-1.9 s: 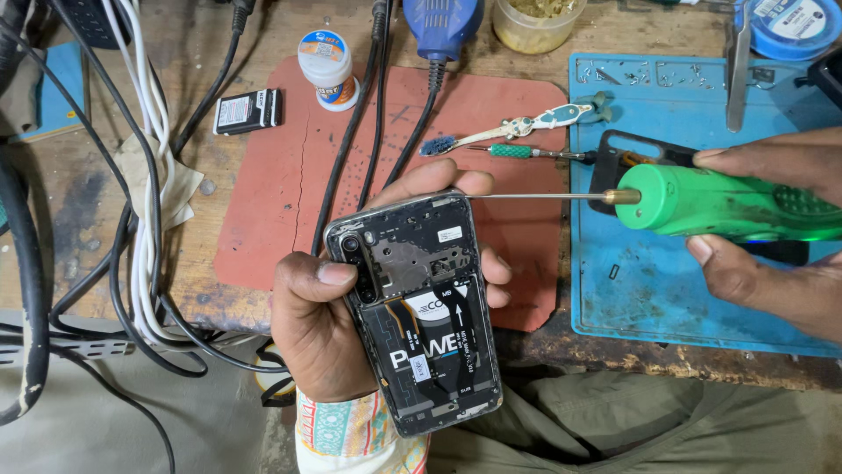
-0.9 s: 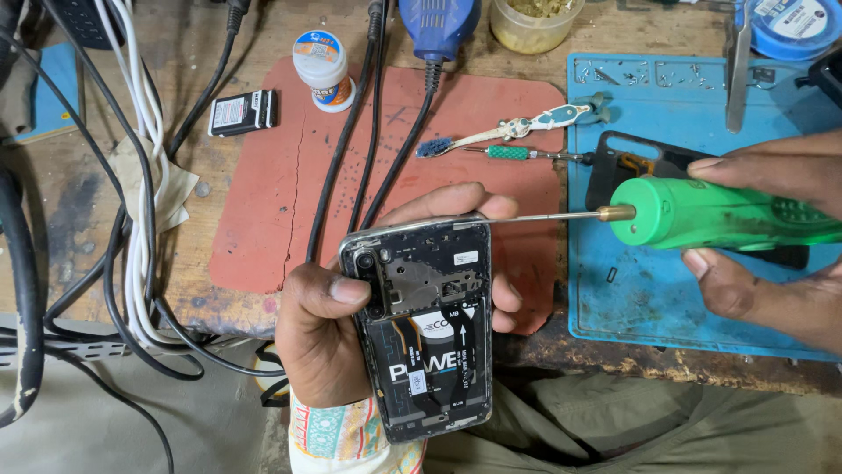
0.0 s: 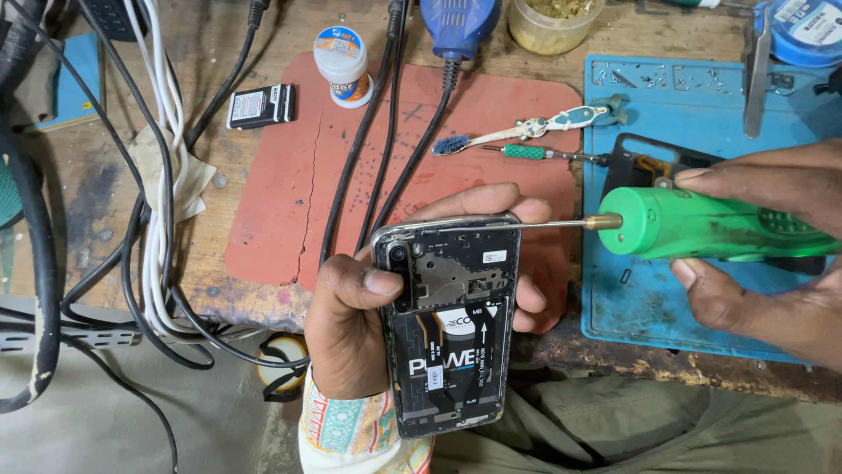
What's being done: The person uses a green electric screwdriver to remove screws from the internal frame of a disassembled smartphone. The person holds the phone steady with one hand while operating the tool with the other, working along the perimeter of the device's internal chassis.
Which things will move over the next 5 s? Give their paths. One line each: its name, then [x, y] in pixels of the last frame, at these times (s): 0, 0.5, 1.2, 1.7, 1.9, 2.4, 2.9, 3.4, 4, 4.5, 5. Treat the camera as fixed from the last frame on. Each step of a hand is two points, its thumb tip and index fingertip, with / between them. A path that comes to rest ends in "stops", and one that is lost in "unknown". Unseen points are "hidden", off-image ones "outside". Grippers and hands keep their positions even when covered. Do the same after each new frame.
green electric screwdriver: [703, 225] [701, 223] [729, 213] [702, 218] [711, 213] [698, 232] [697, 233] stops
left hand: [380, 279]/[499, 191] [379, 282]/[499, 186] [363, 271]/[486, 177] [381, 276]/[490, 169] [364, 276]/[478, 164] [383, 278]/[489, 229] [390, 287]/[495, 239] [387, 278]/[494, 234] [382, 278]/[487, 239] [380, 282]/[492, 243] [390, 289]/[500, 239]
right hand: [677, 268]/[701, 175] [675, 268]/[699, 176] [705, 267]/[739, 174] [684, 261]/[710, 173] [696, 252]/[725, 171] [676, 273]/[702, 181] [669, 280]/[693, 182] [666, 284]/[686, 188] [675, 283]/[698, 185] [674, 289]/[693, 187] [670, 282]/[686, 189]

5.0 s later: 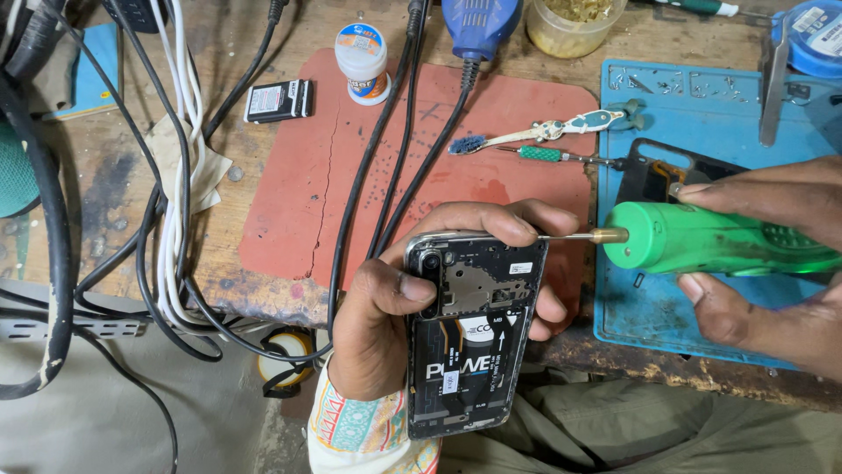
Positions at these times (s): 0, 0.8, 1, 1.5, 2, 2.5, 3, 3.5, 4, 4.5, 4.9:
green electric screwdriver: [708, 240] [700, 242] [693, 244] [695, 245] [698, 239] [702, 237] [705, 241] [726, 235] [723, 237] [712, 236] [710, 238]
left hand: [414, 281]/[520, 235] [430, 283]/[527, 236] [430, 282]/[529, 233] [429, 283]/[533, 237] [430, 284]/[535, 229] [411, 274]/[534, 207] [418, 268]/[511, 226] [414, 264]/[518, 200] [412, 268]/[511, 217] [434, 275]/[534, 233] [430, 277]/[529, 233]
right hand: [682, 284]/[702, 192] [679, 279]/[697, 188] [674, 282]/[691, 189] [682, 280]/[695, 191] [683, 279]/[698, 189] [689, 271]/[715, 188] [688, 278]/[713, 187] [710, 272]/[729, 183] [716, 273]/[730, 189] stops

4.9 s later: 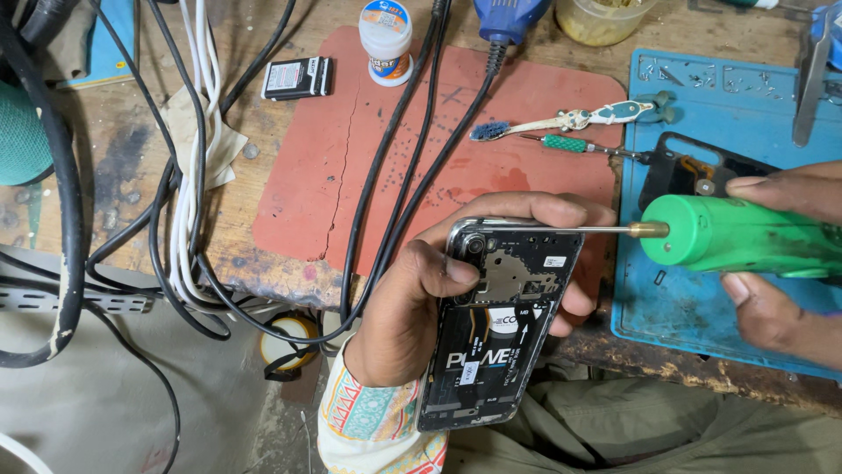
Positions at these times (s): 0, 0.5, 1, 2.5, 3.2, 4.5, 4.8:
disassembled black smartphone: [495, 325] [496, 323] [485, 318] [496, 324] [468, 316] [493, 277] [499, 278]
green electric screwdriver: [739, 237] [740, 237] [754, 231] [734, 239] [752, 229] [704, 257] [700, 256]
left hand: [464, 261]/[562, 222] [464, 262]/[562, 213] [429, 247]/[541, 182] [454, 268]/[567, 191] [396, 251]/[510, 155] [359, 299]/[401, 147] [363, 303]/[409, 150]
right hand: [737, 272]/[758, 185] [734, 275]/[761, 189] [749, 269]/[771, 192] [718, 280]/[748, 185] [755, 270]/[770, 202] [692, 292]/[696, 212] [688, 292]/[698, 210]

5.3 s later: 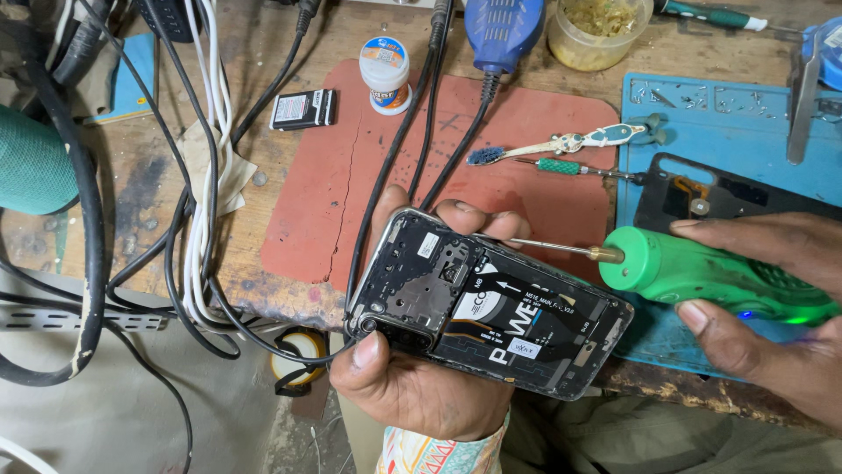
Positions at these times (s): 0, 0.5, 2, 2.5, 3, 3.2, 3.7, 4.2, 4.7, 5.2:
left hand: [361, 338]/[400, 188] [366, 352]/[395, 200] [373, 349]/[399, 194] [379, 347]/[406, 193] [380, 346]/[408, 193] [388, 352]/[420, 196] [369, 354]/[410, 201] [370, 347]/[409, 197] stops
right hand: [684, 316]/[690, 230] [682, 317]/[689, 231] [676, 309]/[684, 226] [675, 305]/[683, 224] [673, 304]/[684, 221] [676, 300]/[685, 219] [689, 307]/[690, 224] [672, 304]/[671, 229] stops

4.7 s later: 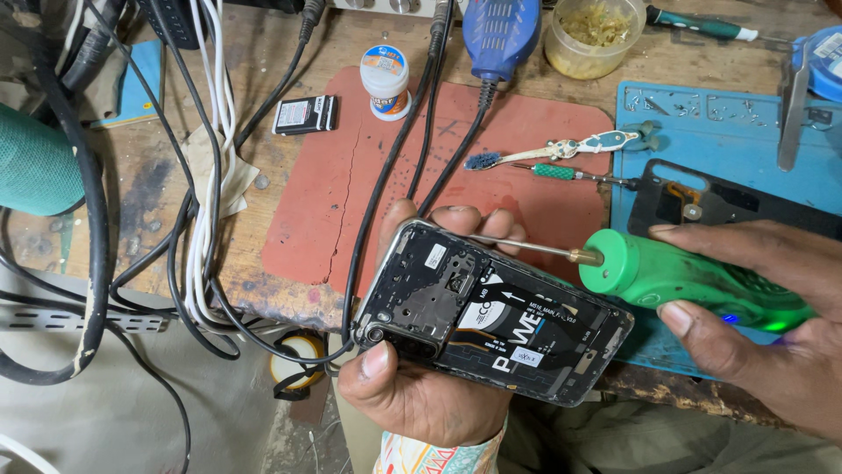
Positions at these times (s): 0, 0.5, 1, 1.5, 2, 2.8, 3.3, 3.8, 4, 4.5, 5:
left hand: [369, 347]/[408, 200] [374, 348]/[408, 200] [378, 345]/[415, 198] [371, 344]/[416, 200] [369, 335]/[429, 198] [370, 345]/[412, 200] [368, 348]/[401, 199] stops

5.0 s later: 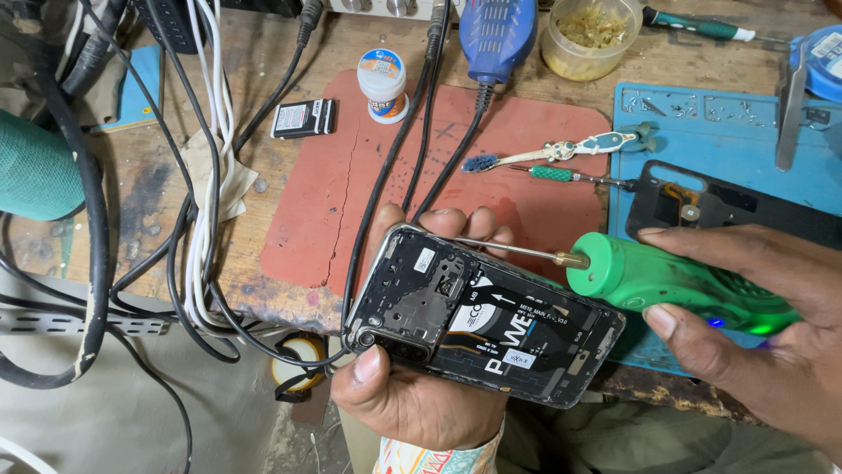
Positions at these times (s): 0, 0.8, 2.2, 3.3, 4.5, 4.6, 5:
disassembled black smartphone: [483, 316] [490, 325] [464, 319] [456, 314] [469, 318] [468, 317] [462, 319]
green electric screwdriver: [666, 282] [662, 282] [665, 290] [669, 289] [706, 295] [731, 325] [835, 444]
left hand: [364, 352]/[396, 204] [367, 347]/[417, 205] [335, 354]/[372, 210] [326, 343]/[363, 209] [346, 329]/[403, 193] [343, 320]/[400, 191] [335, 314]/[394, 189]
right hand: [654, 311]/[660, 236] [654, 314]/[653, 237] [653, 321]/[652, 248] [658, 320]/[652, 248] [704, 327]/[706, 242] [723, 344]/[731, 252] [688, 451]/[679, 384]

